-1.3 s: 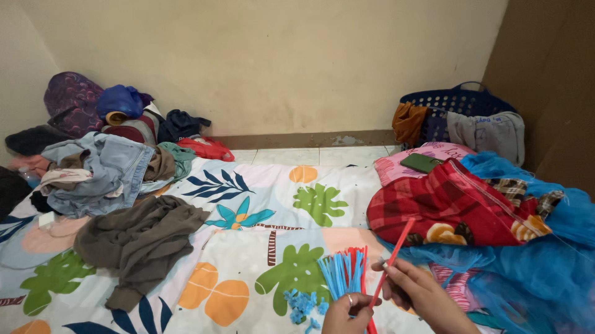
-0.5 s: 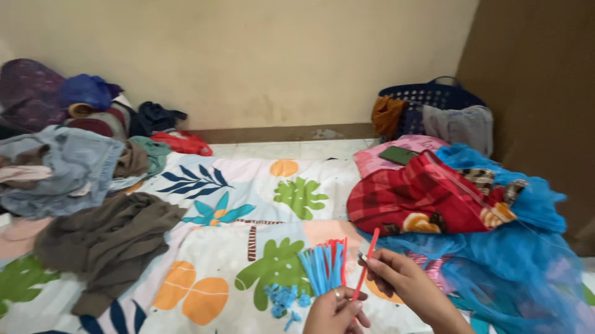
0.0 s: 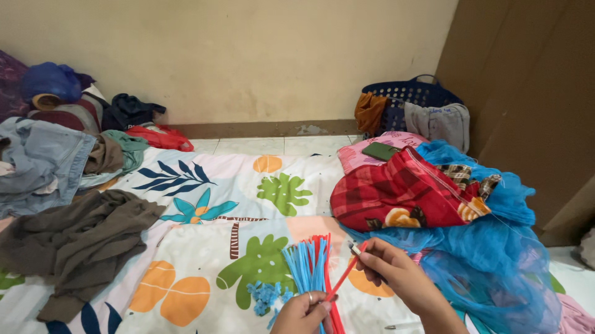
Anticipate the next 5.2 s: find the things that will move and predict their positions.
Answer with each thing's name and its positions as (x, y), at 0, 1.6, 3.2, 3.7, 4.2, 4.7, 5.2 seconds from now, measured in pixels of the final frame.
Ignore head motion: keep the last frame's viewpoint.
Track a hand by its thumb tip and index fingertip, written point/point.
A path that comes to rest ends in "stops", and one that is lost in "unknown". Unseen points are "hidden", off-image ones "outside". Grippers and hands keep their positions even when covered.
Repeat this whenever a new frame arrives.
red pipe cleaner: (347, 271) (339, 273) (342, 278) (350, 286) (311, 254) (315, 267) (305, 271)
pen: (357, 251) (338, 254) (337, 256) (323, 267) (323, 260) (325, 266) (326, 271)
right hand: (361, 258)/(363, 264) (343, 266)/(333, 264) (349, 263)/(347, 273) (339, 273)/(338, 275) (338, 268)/(337, 272) (338, 272)/(339, 274) (341, 276)/(340, 282)

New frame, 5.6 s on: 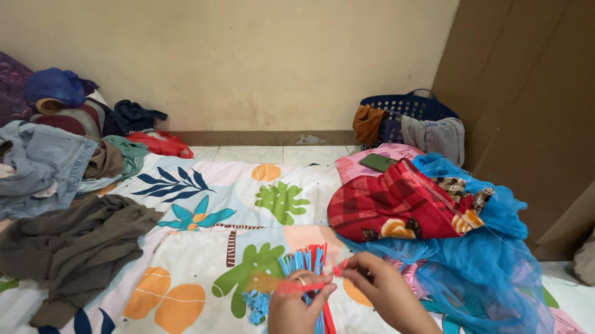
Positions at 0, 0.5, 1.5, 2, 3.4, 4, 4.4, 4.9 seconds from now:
red pipe cleaner: (311, 286) (339, 282) (332, 272) (327, 298) (323, 274) (318, 271) (338, 295) (356, 297)
pen: (329, 270) (331, 267) (334, 260) (322, 303) (310, 273) (304, 270) (338, 325) (348, 314)
left hand: (335, 288)/(331, 284) (322, 287)/(315, 284) (333, 290)/(329, 283) (316, 280)/(313, 285) (320, 281)/(312, 283) (314, 282)/(310, 281) (332, 303)/(332, 303) (340, 309)/(344, 303)
right hand: (343, 277)/(342, 278) (344, 293)/(342, 296) (354, 272)/(351, 278) (344, 301)/(345, 306) (331, 285)/(334, 287) (325, 286)/(320, 278) (336, 314)/(330, 295) (348, 311)/(351, 306)

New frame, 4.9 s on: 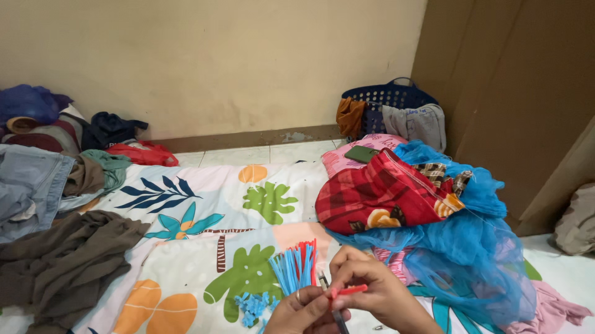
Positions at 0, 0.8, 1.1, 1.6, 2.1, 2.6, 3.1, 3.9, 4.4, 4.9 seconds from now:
red pipe cleaner: (340, 291) (333, 295) (332, 292) (333, 283) (331, 266) (320, 285) (325, 274) (324, 284) (346, 318) (314, 290)
pen: (336, 309) (323, 310) (326, 311) (325, 303) (314, 287) (305, 283) (303, 271) (306, 277) (337, 272) (329, 322)
left hand: (327, 305)/(331, 298) (324, 306)/(325, 298) (330, 303)/(338, 303) (328, 304)/(327, 303) (322, 291)/(320, 275) (307, 284)/(326, 291) (321, 291)/(317, 284) (315, 289)/(315, 288) (341, 309)/(346, 324) (306, 290)/(307, 296)
right hand: (329, 307)/(333, 301) (327, 307)/(323, 301) (329, 297)/(330, 299) (329, 294)/(332, 296) (327, 275)/(332, 281) (319, 292)/(315, 289) (327, 282)/(335, 282) (327, 279)/(318, 270) (349, 254)/(339, 260) (328, 277)/(319, 276)

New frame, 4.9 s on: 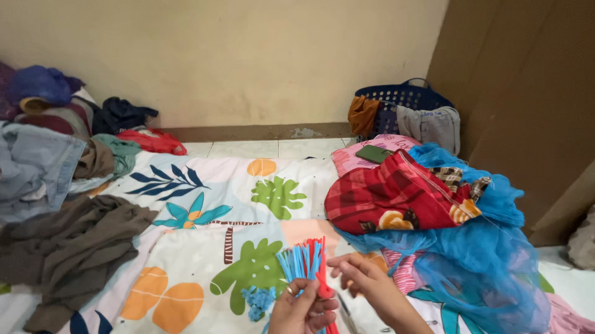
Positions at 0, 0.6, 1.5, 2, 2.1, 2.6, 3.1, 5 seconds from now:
red pipe cleaner: (324, 288) (338, 290) (337, 294) (329, 289) (328, 284) (329, 293) (315, 279) outside
left hand: (317, 287)/(317, 293) (338, 303)/(336, 292) (331, 297)/(337, 299) (319, 289)/(325, 293) (322, 293)/(328, 290) (330, 302)/(334, 287) (311, 291)/(311, 270) outside/(338, 327)
right hand: (339, 275)/(330, 274) (333, 286)/(336, 287) (334, 277)/(324, 280) (328, 295)/(332, 288) (330, 289)/(333, 286) (333, 290)/(330, 294) (331, 291)/(324, 285) (349, 325)/(355, 320)

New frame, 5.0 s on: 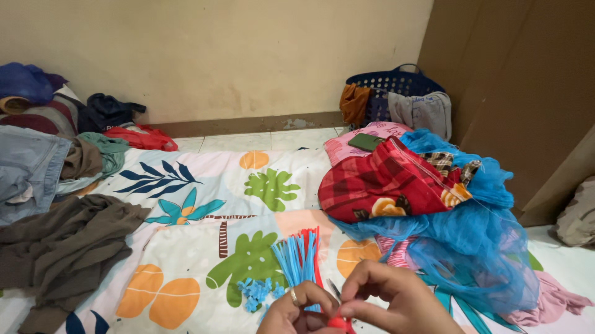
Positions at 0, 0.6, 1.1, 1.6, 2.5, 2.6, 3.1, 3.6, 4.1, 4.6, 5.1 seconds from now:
red pipe cleaner: (339, 325) (338, 323) (352, 320) (352, 316) (331, 296) (323, 304) (319, 301) (311, 289) (313, 294) (320, 297) (311, 282)
left hand: (346, 330)/(331, 316) outside/(322, 324) (329, 330)/(343, 324) unknown
right hand: (341, 314)/(347, 309) outside/(332, 312) (353, 333)/(350, 307) (357, 323)/(351, 302) (334, 314)/(349, 313) (337, 314)/(354, 327) (341, 314)/(364, 322) (330, 294)/(323, 287) (330, 309)/(317, 305) (327, 305)/(328, 297) (317, 289)/(319, 283)

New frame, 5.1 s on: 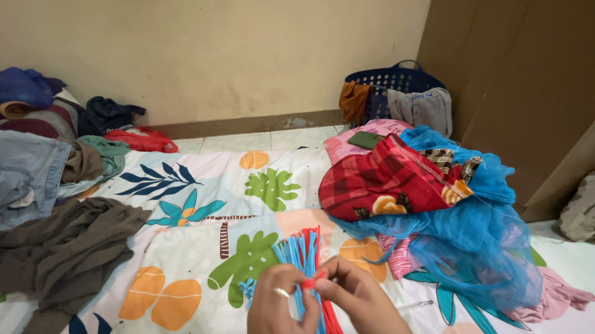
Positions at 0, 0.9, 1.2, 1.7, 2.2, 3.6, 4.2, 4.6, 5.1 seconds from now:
red pipe cleaner: (311, 282) (304, 277) (304, 273) (321, 264) (314, 276) (311, 286) (310, 285) (304, 301) (308, 298)
left hand: (306, 296)/(307, 285) (310, 286)/(304, 269) (313, 282)/(314, 274) (328, 276)/(322, 272) (308, 285)/(311, 275) (307, 295)/(306, 294) (311, 299)/(306, 300) (300, 301)/(303, 305) (308, 307)/(306, 308)
right hand: (317, 288)/(320, 283) (314, 288)/(320, 297) (315, 288)/(318, 298) (327, 276)/(320, 282) (321, 279)/(325, 285) (321, 294)/(328, 293) (314, 286)/(315, 289) (310, 307)/(303, 298) (311, 301)/(322, 302)

